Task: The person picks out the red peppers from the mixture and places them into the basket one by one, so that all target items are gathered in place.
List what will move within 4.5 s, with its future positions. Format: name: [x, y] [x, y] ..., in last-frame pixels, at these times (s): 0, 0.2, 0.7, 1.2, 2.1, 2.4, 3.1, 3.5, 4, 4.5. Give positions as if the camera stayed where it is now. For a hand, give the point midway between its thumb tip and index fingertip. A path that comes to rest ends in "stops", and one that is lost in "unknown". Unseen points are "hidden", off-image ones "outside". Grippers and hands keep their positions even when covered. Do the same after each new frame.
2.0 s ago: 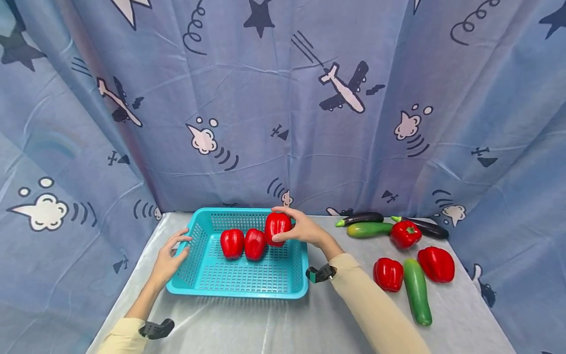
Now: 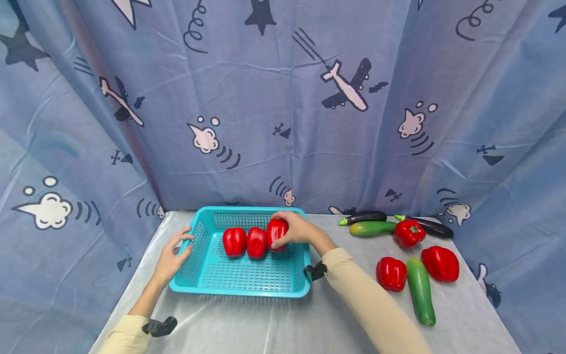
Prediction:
right hand: [281, 231] [282, 231] [283, 232] [283, 232] [286, 227] [298, 220] [347, 221] [366, 230] [387, 239] [396, 239]

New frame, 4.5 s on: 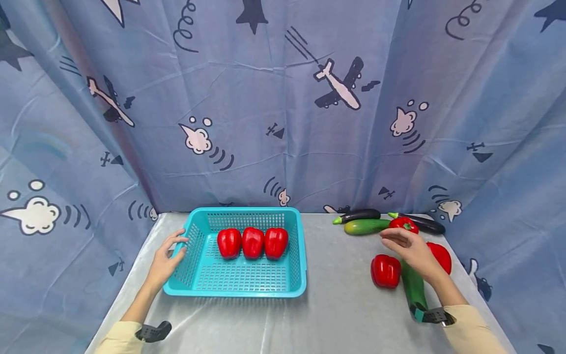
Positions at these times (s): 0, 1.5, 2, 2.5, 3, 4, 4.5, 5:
red bell pepper: [386, 271] [385, 271] [385, 270] [380, 266] [370, 261] [340, 244] [319, 241] [298, 237]
right hand: [390, 237] [386, 263] [387, 262] [383, 255] [373, 249] [346, 232] [323, 230] [303, 231]

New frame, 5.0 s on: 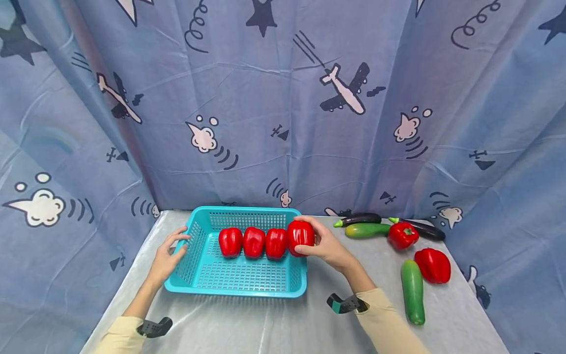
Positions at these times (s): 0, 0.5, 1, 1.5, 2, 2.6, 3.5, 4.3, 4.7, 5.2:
red bell pepper: [301, 238] [280, 240] [261, 246] [244, 252] [231, 257] [221, 263] [219, 270] [225, 272] [226, 272] [220, 272]
right hand: [304, 233] [287, 232] [266, 237] [251, 245] [238, 250] [229, 255] [227, 264] [233, 266] stops

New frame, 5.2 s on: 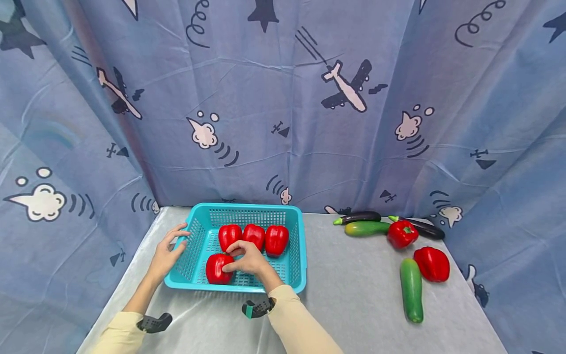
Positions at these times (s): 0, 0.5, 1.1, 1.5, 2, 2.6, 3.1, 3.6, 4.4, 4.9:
right hand: [236, 260] [238, 260] [243, 253] [252, 246] [279, 237] [315, 236] [351, 240] [385, 243] [414, 227] [415, 220]

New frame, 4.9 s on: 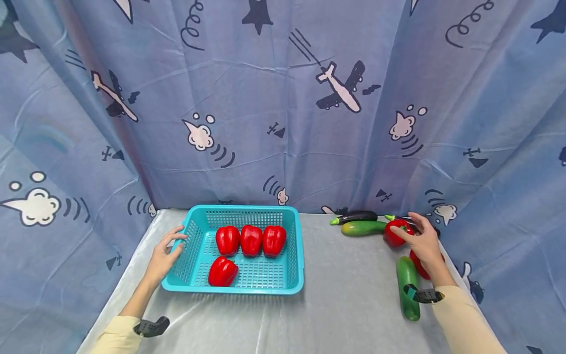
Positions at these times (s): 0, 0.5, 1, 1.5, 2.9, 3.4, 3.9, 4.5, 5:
red bell pepper: [398, 233] [399, 233] [398, 233] [398, 229] [364, 236] [356, 234] [341, 233] [322, 236] [305, 235]
right hand: [410, 219] [407, 219] [405, 224] [405, 219] [372, 223] [359, 231] [348, 230] [330, 231] [314, 230]

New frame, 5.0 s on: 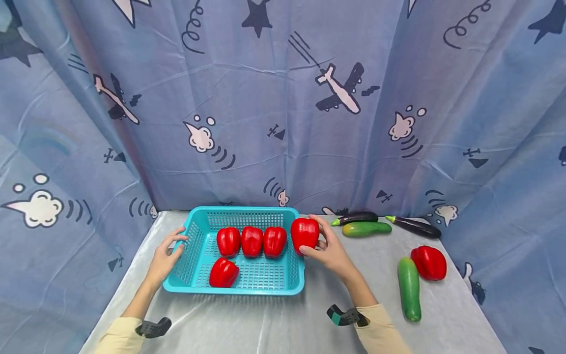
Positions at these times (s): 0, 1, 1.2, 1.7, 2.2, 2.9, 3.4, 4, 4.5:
red bell pepper: [305, 236] [277, 239] [273, 238] [262, 241] [253, 251] [251, 264] [251, 268] stops
right hand: [314, 231] [287, 232] [283, 231] [270, 234] [262, 243] [260, 255] [261, 259] [262, 260] [265, 256]

